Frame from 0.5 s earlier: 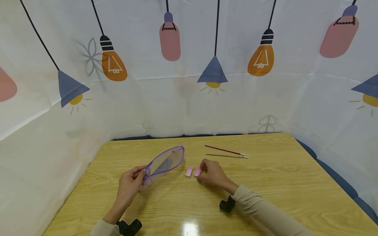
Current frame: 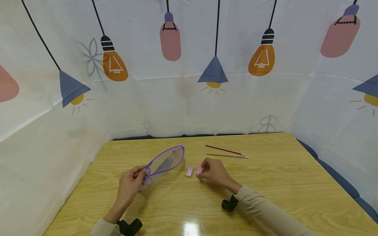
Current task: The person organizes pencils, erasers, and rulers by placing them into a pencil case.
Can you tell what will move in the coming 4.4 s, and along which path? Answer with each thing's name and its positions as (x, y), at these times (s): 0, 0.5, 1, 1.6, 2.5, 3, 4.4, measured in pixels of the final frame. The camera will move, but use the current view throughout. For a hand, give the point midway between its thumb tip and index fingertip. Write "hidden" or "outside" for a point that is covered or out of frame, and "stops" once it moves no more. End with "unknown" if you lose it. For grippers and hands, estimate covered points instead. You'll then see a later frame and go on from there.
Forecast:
pink eraser: (200, 170) (200, 169) (200, 169) (195, 168) (181, 167) (175, 166) (170, 164)
right hand: (200, 174) (200, 173) (200, 172) (196, 172) (182, 171) (176, 170) (169, 169)

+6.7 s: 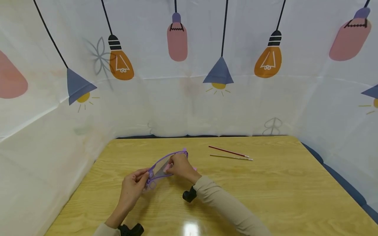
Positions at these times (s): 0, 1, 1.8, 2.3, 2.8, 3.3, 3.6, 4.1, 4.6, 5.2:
right hand: (166, 172) (167, 165) (171, 164) (177, 164) (187, 163) (193, 164) (193, 167) (194, 170) (193, 174) (194, 175)

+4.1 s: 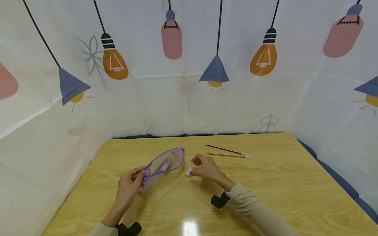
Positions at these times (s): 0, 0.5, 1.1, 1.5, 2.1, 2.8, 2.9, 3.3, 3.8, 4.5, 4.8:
pink eraser: (190, 170) (189, 171) (190, 170) (190, 170) (190, 171) (191, 170) (190, 169) (192, 168) (193, 162) (188, 160) (185, 161)
left hand: (144, 171) (144, 171) (144, 172) (145, 171) (145, 173) (145, 173) (146, 172) (147, 172) (149, 172) (152, 173) (152, 173)

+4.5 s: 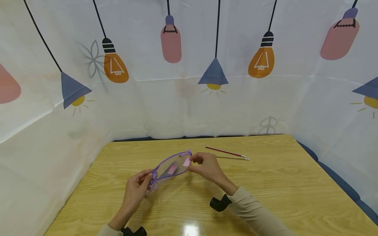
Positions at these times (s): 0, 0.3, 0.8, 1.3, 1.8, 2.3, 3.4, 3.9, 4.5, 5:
pink eraser: (187, 162) (184, 163) (179, 164) (174, 168) (173, 169) (172, 169) (172, 170) (172, 170) (173, 168) (171, 166)
right hand: (188, 166) (185, 167) (179, 167) (174, 171) (173, 173) (172, 174) (172, 175) (172, 172) (175, 168) (179, 167)

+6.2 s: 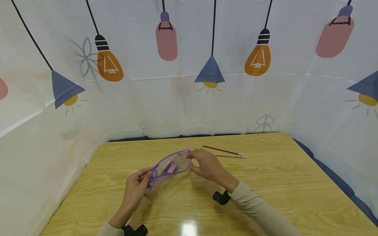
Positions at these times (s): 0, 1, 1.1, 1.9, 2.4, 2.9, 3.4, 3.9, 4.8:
gold pencil with white tip: (226, 156) (226, 156) (226, 156) (226, 156) (226, 156) (226, 156) (226, 156) (216, 157) (216, 156)
right hand: (189, 163) (198, 159) (199, 159) (209, 155) (214, 153) (217, 153) (218, 155) (219, 156) (220, 158)

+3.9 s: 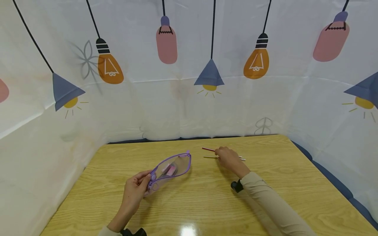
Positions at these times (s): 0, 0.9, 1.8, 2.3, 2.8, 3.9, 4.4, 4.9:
right hand: (219, 158) (219, 160) (222, 160) (222, 158) (219, 156) (211, 157) (208, 159) (206, 161)

